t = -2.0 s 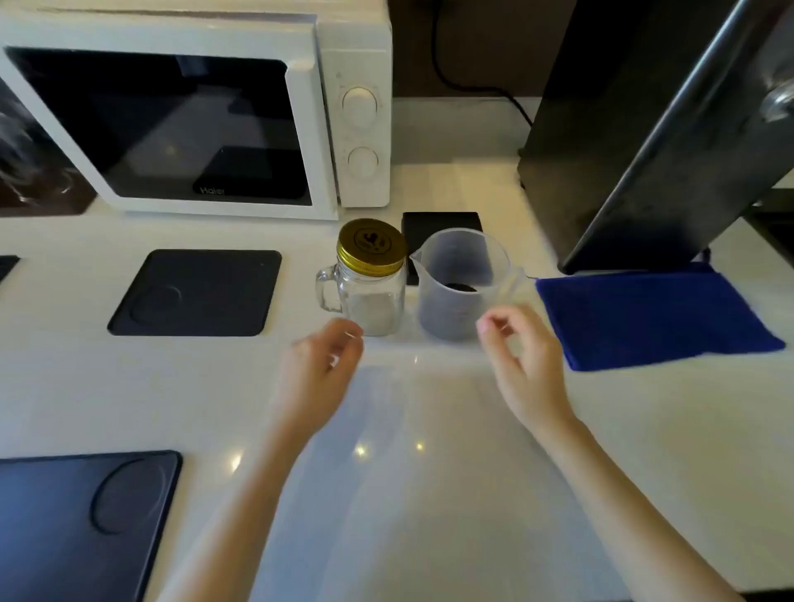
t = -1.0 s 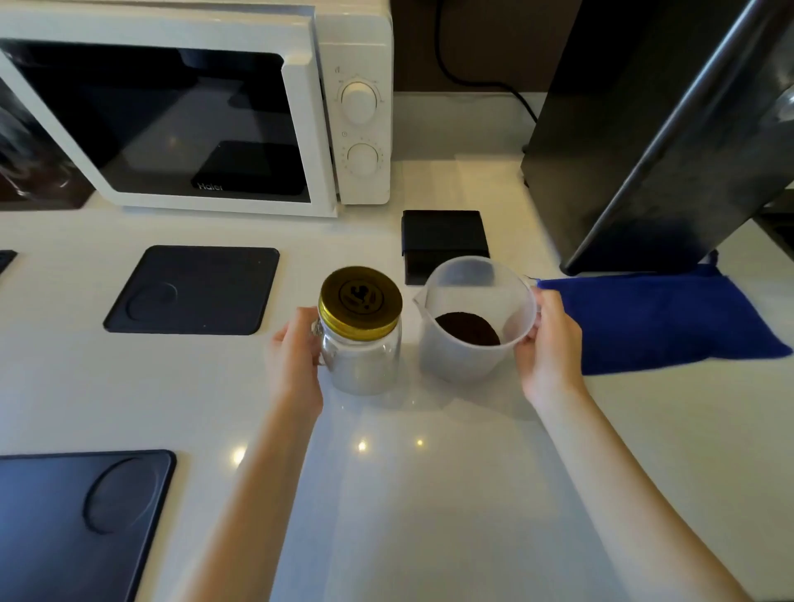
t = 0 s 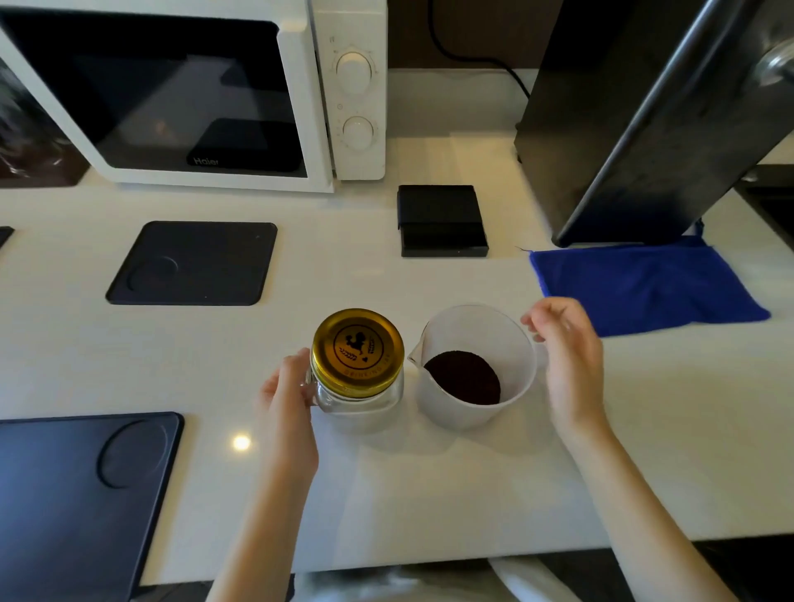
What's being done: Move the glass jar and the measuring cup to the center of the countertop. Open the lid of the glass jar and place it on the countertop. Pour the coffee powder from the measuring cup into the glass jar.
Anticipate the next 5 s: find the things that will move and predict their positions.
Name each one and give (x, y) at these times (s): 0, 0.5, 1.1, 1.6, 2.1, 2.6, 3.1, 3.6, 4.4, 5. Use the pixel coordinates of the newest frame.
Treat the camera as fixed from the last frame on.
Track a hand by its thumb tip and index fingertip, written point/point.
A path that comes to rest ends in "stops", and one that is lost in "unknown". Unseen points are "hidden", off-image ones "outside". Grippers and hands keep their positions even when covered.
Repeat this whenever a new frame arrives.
glass jar with handle: (359, 397) (354, 408) (364, 377) (363, 375) (361, 374) (360, 374) (360, 375) (363, 375) (412, 351) (417, 346)
gold metal jar lid: (357, 351) (352, 350) (417, 272) (427, 306) (426, 307) (426, 307) (426, 307) (426, 307) hidden hidden
translucent plastic measuring cup: (474, 366) (480, 369) (480, 369) (480, 369) (477, 367) (476, 349) (482, 371) (498, 335) (470, 262) (464, 253)
left hand: (308, 352)/(331, 381) (358, 405)/(311, 346) (350, 406)/(312, 359) (347, 409)/(319, 358) (348, 410)/(324, 359) (352, 411)/(323, 356) (306, 382)/(324, 362) (310, 347)/(306, 387) (378, 296)/(367, 361) (373, 294)/(361, 355)
right hand: (531, 309)/(528, 319) (330, 393)/(329, 301) (418, 282)/(423, 249) (434, 322)/(427, 273) (535, 320)/(520, 346) (523, 316)/(560, 354) (514, 329)/(547, 350) (542, 290)/(563, 320) (457, 191)/(474, 201) (443, 185)/(459, 198)

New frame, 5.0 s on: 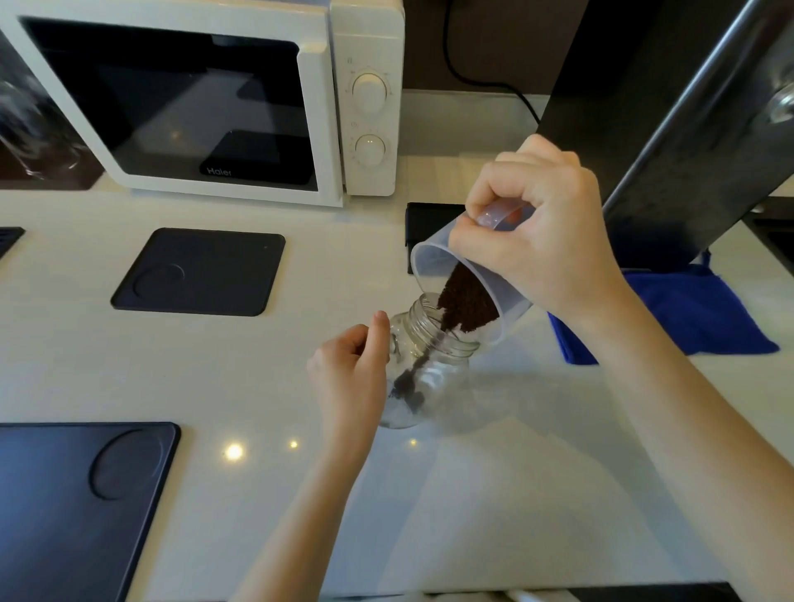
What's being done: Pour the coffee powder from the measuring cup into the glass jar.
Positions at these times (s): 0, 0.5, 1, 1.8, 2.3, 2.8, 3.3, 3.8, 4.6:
translucent plastic measuring cup: (474, 276) (476, 274) (473, 275) (469, 273) (471, 271) (471, 270) (471, 266) (471, 263) (473, 255)
right hand: (456, 208)/(471, 221) (459, 209)/(475, 221) (459, 210)/(474, 224) (458, 210)/(475, 226) (454, 212)/(469, 228) (455, 214)/(471, 230) (456, 219)/(474, 235) (449, 222)/(468, 239) (450, 225)/(469, 243)

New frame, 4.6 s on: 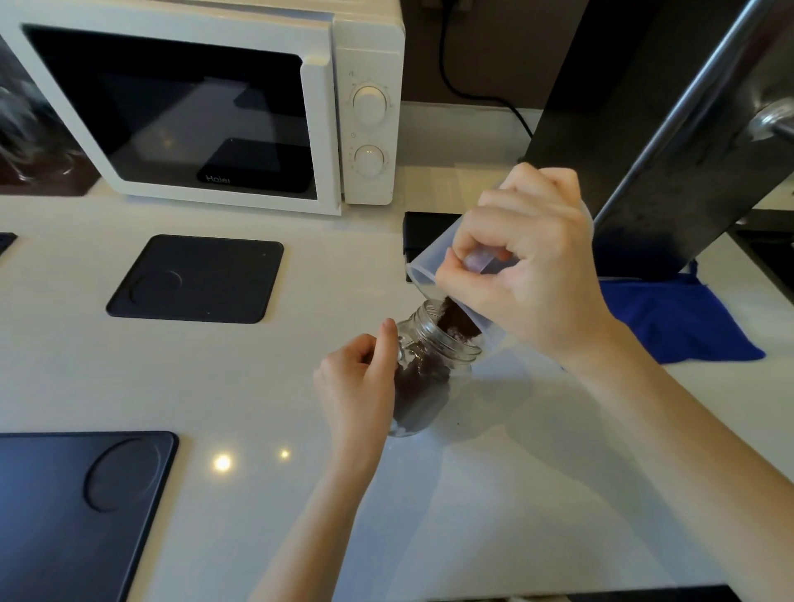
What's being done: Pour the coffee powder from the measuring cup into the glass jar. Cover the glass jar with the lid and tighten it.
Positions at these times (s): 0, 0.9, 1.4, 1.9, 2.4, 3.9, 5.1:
glass jar with handle: (426, 371) (425, 373) (415, 375) (379, 384) (375, 385) (382, 386) (373, 413)
gold metal jar lid: hidden hidden hidden (433, 330) (433, 330) (397, 307) (359, 361)
translucent plastic measuring cup: (478, 263) (485, 239) (475, 279) (505, 359) (490, 380) (478, 404) (478, 404)
left hand: (388, 321)/(371, 381) (389, 318)/(377, 378) (366, 333)/(357, 385) (326, 364)/(312, 394) (309, 359)/(339, 372) (383, 432)/(330, 367) (397, 408)/(359, 339)
right hand: (455, 234)/(473, 252) (446, 248)/(468, 278) (496, 213)/(510, 230) (546, 340)/(543, 342) (553, 337)/(538, 353) (394, 358)/(359, 252) (316, 393)/(387, 327)

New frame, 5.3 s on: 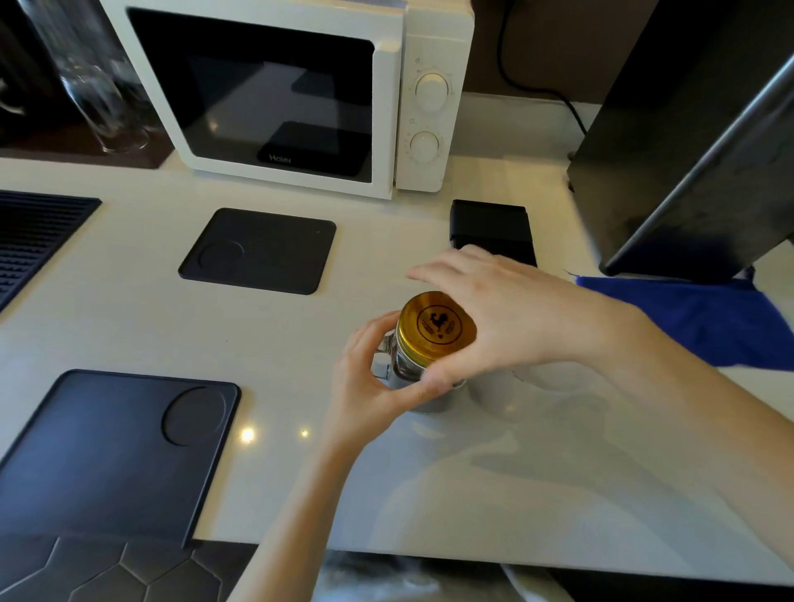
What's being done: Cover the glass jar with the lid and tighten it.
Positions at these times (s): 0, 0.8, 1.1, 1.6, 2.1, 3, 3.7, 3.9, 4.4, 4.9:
glass jar with handle: (424, 375) (426, 377) (427, 376) (427, 376) (427, 376) (427, 377) (425, 373) (425, 365) (435, 276) (438, 261)
gold metal jar lid: (435, 326) (438, 330) (439, 328) (433, 328) (439, 331) (437, 333) (438, 331) (436, 324) (443, 235) (443, 219)
left hand: (453, 376)/(418, 312) (450, 376)/(416, 312) (455, 376)/(418, 313) (454, 379)/(424, 315) (453, 379)/(420, 314) (454, 380)/(420, 313) (453, 376)/(424, 312) (450, 365)/(425, 303) (453, 274)/(433, 233) (460, 250)/(432, 213)
right hand: (413, 376)/(409, 289) (440, 377)/(400, 265) (425, 374)/(405, 293) (403, 370)/(440, 301) (427, 379)/(401, 283) (434, 380)/(410, 279) (422, 373)/(424, 296) (417, 359)/(430, 288) (425, 257)/(436, 211) (437, 236)/(455, 176)

